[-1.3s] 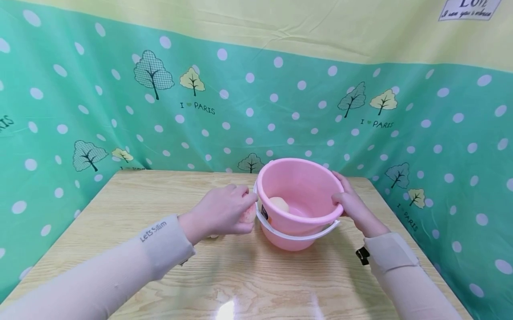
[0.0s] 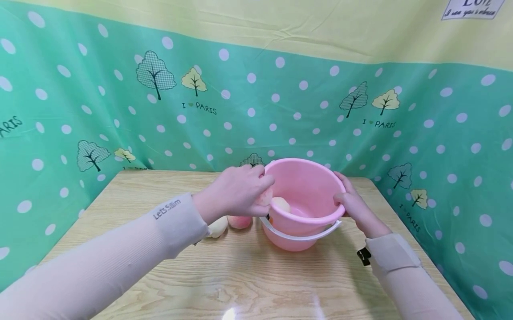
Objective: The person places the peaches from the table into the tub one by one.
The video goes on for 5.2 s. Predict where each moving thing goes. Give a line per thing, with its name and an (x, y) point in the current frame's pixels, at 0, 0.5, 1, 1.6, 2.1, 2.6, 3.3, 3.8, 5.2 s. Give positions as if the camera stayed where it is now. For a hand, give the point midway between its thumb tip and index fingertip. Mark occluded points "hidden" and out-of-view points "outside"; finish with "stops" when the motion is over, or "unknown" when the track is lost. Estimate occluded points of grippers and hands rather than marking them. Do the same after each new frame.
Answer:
pink and cream peach: (263, 196) (271, 188) (280, 185) (293, 185) (300, 187) (305, 188) (308, 188) (304, 215) (304, 215)
left hand: (262, 197) (269, 190) (278, 186) (292, 188) (300, 190) (305, 192) (310, 192) (318, 188) (297, 188)

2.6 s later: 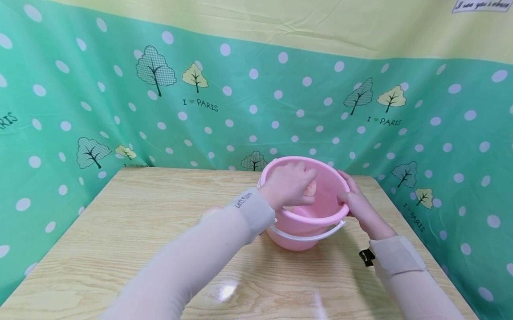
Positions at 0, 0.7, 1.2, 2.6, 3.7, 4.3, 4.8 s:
pink and cream peach: (308, 188) (311, 188) (307, 215) stops
left hand: (308, 191) (313, 192) (322, 187) (300, 187) (275, 188) (258, 190) (246, 190)

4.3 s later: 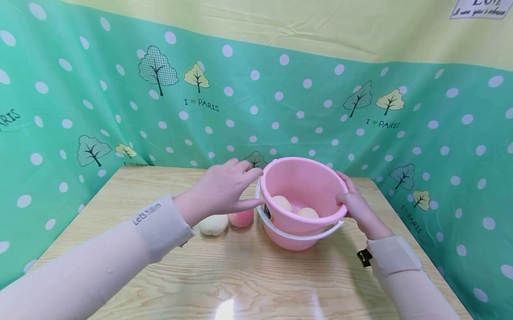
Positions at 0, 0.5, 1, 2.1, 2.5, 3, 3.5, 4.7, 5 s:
left hand: (259, 189) (247, 189) (231, 195) (220, 208) (223, 210) (223, 211) (222, 212) stops

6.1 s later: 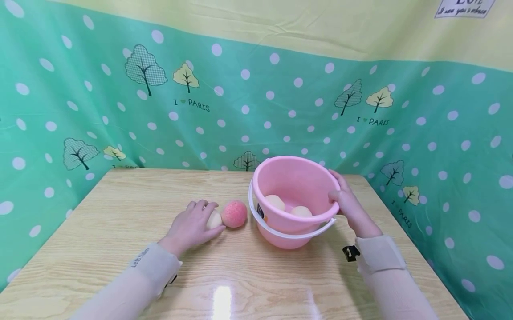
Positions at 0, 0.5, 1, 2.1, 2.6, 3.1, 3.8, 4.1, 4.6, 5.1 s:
pale cream peach: (211, 221) (211, 221) (211, 221) (212, 220) (213, 219) (211, 219) (209, 214) (209, 211) (210, 205) (213, 202)
left hand: (216, 219) (217, 219) (217, 220) (215, 220) (215, 220) (214, 221) (210, 216) (212, 213) (213, 207) (217, 203)

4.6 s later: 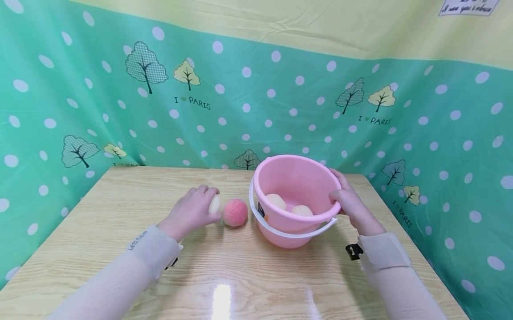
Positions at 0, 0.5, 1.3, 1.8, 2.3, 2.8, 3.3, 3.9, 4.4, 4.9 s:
pale cream peach: (211, 204) (214, 201) (218, 195) (220, 191) (223, 187) (226, 182) (230, 178) (239, 175) (248, 173) (257, 172)
left hand: (213, 206) (217, 202) (222, 196) (223, 191) (226, 187) (229, 182) (233, 179) (243, 176) (254, 173) (261, 169)

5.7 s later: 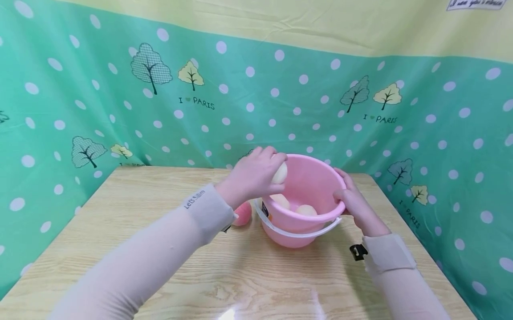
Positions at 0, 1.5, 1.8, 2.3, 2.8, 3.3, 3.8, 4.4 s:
pale cream peach: (277, 172) (308, 180) (310, 181) (308, 183) hidden hidden hidden hidden
left hand: (281, 172) (314, 181) (314, 182) (312, 185) (313, 179) (299, 171) (275, 167) (248, 168)

